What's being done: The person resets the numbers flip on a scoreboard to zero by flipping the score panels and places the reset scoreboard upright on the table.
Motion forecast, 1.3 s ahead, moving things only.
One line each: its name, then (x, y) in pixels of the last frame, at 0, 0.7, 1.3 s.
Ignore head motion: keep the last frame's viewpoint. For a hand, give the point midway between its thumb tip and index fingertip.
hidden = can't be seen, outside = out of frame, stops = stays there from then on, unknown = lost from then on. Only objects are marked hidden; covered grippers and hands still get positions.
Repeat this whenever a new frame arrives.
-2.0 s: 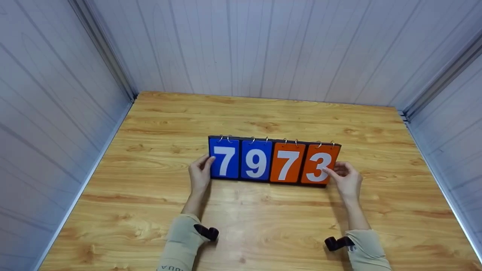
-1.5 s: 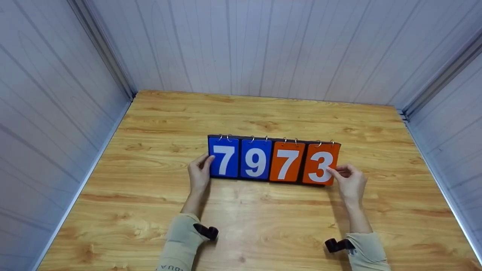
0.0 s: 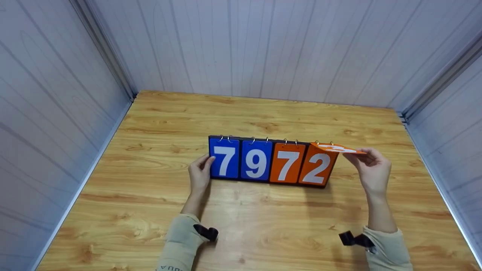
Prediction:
orange number 3 card: (338, 149) (336, 122) (321, 126)
right hand: (348, 152) (342, 126) (330, 125)

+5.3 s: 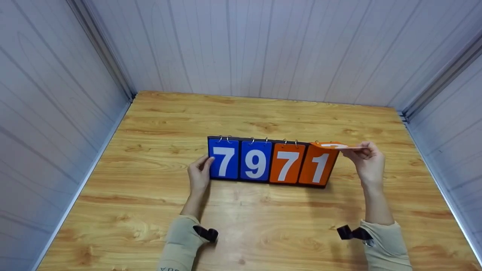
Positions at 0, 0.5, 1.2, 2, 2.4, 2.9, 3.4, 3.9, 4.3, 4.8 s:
orange number 2 card: (339, 147) (337, 121) (321, 123) (324, 142) hidden hidden hidden hidden hidden hidden
orange number 1 card: (318, 166) (318, 166) (318, 166) (318, 166) (318, 166) (318, 166) (321, 169) (328, 173) (333, 164) (340, 140)
right hand: (347, 147) (340, 128) (326, 123) (334, 134) (332, 154) (326, 164) (330, 168) (340, 168) (349, 162) (344, 139)

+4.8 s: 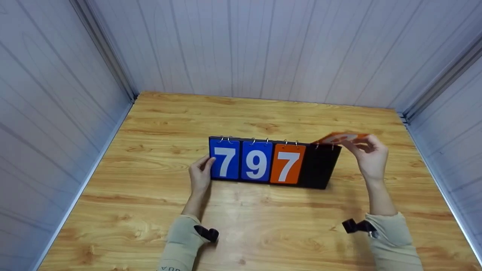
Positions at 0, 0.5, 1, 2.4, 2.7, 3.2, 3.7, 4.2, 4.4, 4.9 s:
orange number 1 card: (340, 139) (329, 119) (320, 133) hidden hidden hidden hidden hidden hidden hidden
orange number 7 card: (288, 164) (288, 164) (288, 164) (288, 164) (288, 164) (287, 165) (288, 167) (290, 171) (294, 170) (301, 156)
right hand: (345, 139) (336, 124) (328, 130) (311, 161) (299, 165) (292, 168) (295, 171) (301, 174) (306, 172) (312, 159)

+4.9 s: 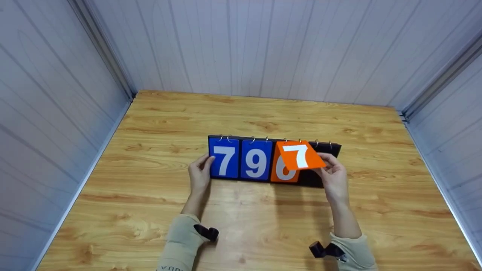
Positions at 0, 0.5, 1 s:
orange number 7 card: (300, 155) (305, 137) (298, 116)
right hand: (311, 158) (312, 134) (305, 117)

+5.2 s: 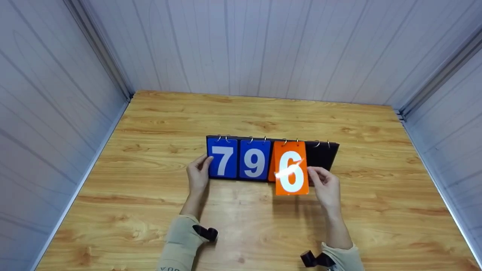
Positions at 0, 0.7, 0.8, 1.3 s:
orange number 6 card: (291, 169) (299, 158) (300, 154) (296, 118)
right hand: (304, 169) (308, 154) (306, 150) (302, 116)

